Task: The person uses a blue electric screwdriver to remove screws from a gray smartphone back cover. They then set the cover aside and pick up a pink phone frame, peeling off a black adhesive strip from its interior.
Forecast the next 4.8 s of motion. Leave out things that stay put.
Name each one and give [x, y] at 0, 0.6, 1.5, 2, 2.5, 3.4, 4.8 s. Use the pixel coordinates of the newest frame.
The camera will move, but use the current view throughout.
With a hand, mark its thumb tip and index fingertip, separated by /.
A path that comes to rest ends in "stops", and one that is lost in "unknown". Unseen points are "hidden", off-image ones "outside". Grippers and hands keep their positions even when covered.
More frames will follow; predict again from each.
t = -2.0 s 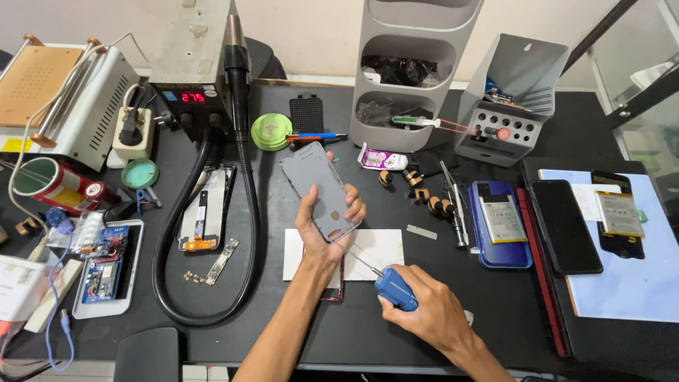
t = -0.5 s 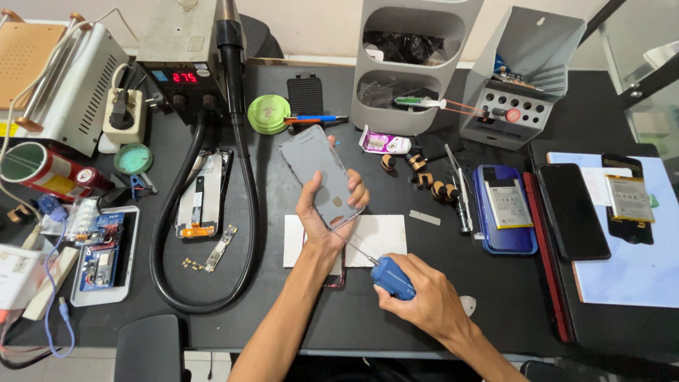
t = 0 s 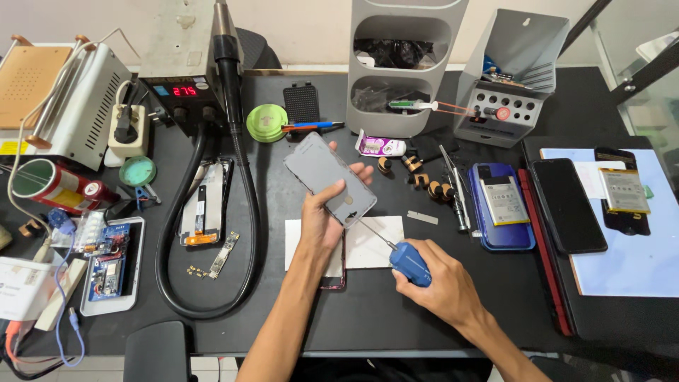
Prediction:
gray phone back cover: [330, 180] [326, 190] [318, 188] [327, 190] [320, 188] [342, 190] [329, 203]
blue electric screwdriver: [410, 263] [401, 269] [403, 275] [399, 272] [400, 272] [410, 265] [410, 270]
left hand: [342, 184]/[332, 146] [312, 175]/[336, 166] [263, 181]/[332, 160] [272, 182]/[341, 158] [262, 181]/[329, 150] [287, 177]/[355, 157] [266, 179]/[325, 171]
right hand: [395, 275]/[404, 245] [389, 283]/[395, 251] [393, 286]/[398, 255] [386, 284]/[392, 253] [387, 285]/[394, 254] [395, 276]/[403, 247] [397, 281]/[404, 250]

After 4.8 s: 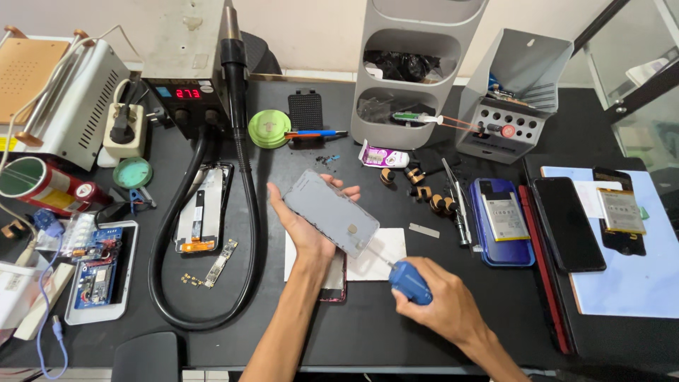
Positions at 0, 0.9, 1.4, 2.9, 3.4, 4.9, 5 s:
gray phone back cover: [331, 212] [355, 223] [367, 228] [377, 231] [380, 232] [348, 233] [348, 233]
blue electric screwdriver: [410, 282] [414, 273] [416, 271] [415, 271] [417, 268] [423, 277] [423, 276]
left hand: [267, 187]/[328, 180] [321, 191]/[343, 188] [331, 196]/[354, 192] [316, 192]/[359, 191] [345, 212]/[365, 190] [349, 222]/[348, 214] [348, 222]/[350, 211]
right hand: [397, 294]/[404, 263] [398, 283]/[409, 259] [400, 281]/[410, 256] [398, 280]/[408, 255] [400, 277]/[411, 253] [412, 292]/[412, 257] [413, 291]/[415, 259]

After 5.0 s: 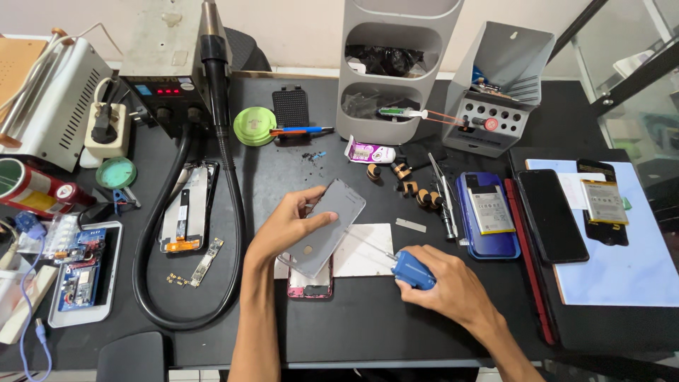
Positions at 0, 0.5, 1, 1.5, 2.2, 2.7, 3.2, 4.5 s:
gray phone back cover: [323, 228] [391, 275] [391, 308] [391, 308] [391, 308] [391, 308] [391, 308] [332, 200]
blue electric screwdriver: [413, 271] [416, 287] [413, 291] [401, 301] [399, 303] [413, 289] [418, 284] [398, 280]
left hand: [337, 219]/[338, 207] [373, 256]/[376, 234] [365, 229]/[364, 227] [336, 233]/[333, 235] [296, 213]/[299, 215] [305, 152]/[300, 165] [326, 195]/[332, 193] [291, 181]/[347, 172]
right hand: [403, 286]/[404, 254] [412, 272]/[387, 262] [404, 280]/[381, 274] [386, 305]/[367, 288] [389, 317]/[369, 295] [403, 290]/[383, 276] [410, 279]/[388, 267] [384, 292]/[392, 259]

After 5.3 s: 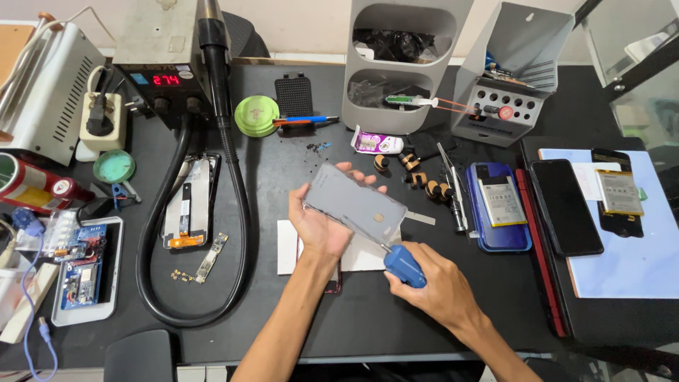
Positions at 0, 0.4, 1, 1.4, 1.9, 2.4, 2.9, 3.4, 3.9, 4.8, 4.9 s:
gray phone back cover: [354, 205] [355, 208] [354, 208] [354, 206] [344, 206] [325, 199] [336, 200] [350, 205] [347, 205] [352, 214] [354, 214]
blue electric screwdriver: [404, 265] [403, 266] [410, 261] [412, 261] [411, 268] [425, 259] [417, 264] [414, 263] stops
left hand: [304, 183]/[346, 165] [302, 183]/[338, 166] [298, 183]/[331, 166] [298, 184]/[329, 169] [297, 180]/[325, 170] [274, 178]/[300, 167] [272, 177]/[296, 168] [280, 179]/[306, 167] [276, 184]/[303, 169] [294, 189]/[324, 176] [296, 189]/[325, 176]
right hand: [389, 278]/[400, 246] [390, 280]/[398, 247] [397, 274]/[405, 241] [398, 275]/[405, 245] [400, 282]/[405, 248] [412, 277]/[415, 242] [404, 281]/[406, 250] [402, 278]/[406, 245] stops

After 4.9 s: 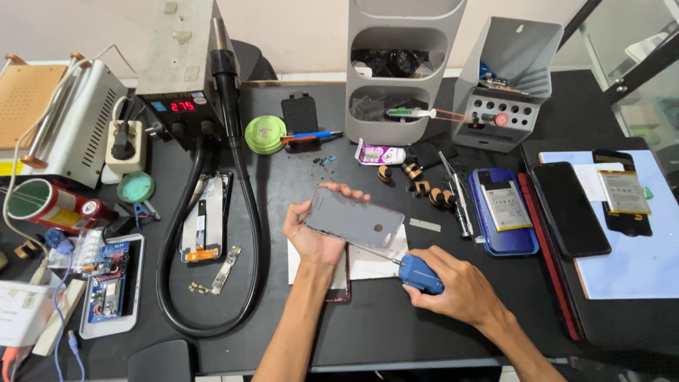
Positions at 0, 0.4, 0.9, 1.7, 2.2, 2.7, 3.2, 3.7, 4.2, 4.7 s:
gray phone back cover: [353, 220] [362, 223] [361, 222] [365, 225] [364, 224] [363, 224] [368, 226] [368, 226] [371, 227] [373, 229]
left hand: [305, 202]/[332, 189] [314, 204]/[342, 194] [316, 199]/[341, 193] [325, 198]/[349, 196] [328, 198]/[349, 198] [323, 198]/[347, 197] [334, 199]/[355, 201] [331, 200]/[354, 201] [336, 198]/[359, 203] [341, 202]/[360, 206]

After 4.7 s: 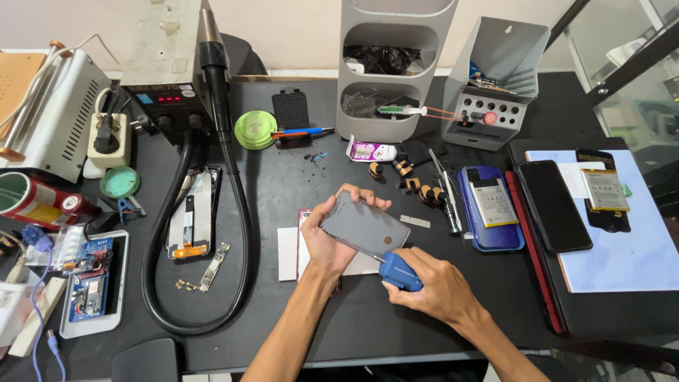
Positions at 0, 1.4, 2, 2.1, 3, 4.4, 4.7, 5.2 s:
gray phone back cover: [364, 226] [365, 226] [366, 228] [367, 228] [360, 224] [359, 253] [355, 244] [375, 275]
blue electric screwdriver: [400, 272] [393, 269] [394, 270] [393, 270] [395, 271] [406, 285] [398, 292] [401, 287]
left hand: [332, 199]/[351, 202] [337, 195]/[351, 203] [339, 195]/[353, 205] [339, 195]/[354, 205] [327, 189]/[342, 199] [341, 229]/[334, 244] [341, 240]/[328, 248] [360, 249]/[354, 256]
right hand: [390, 288]/[395, 256] [382, 284]/[392, 253] [382, 285]/[391, 254] [383, 285]/[390, 254] [385, 286]/[392, 255] [411, 252]/[376, 255] [402, 259]/[368, 265] [390, 271]/[372, 264]

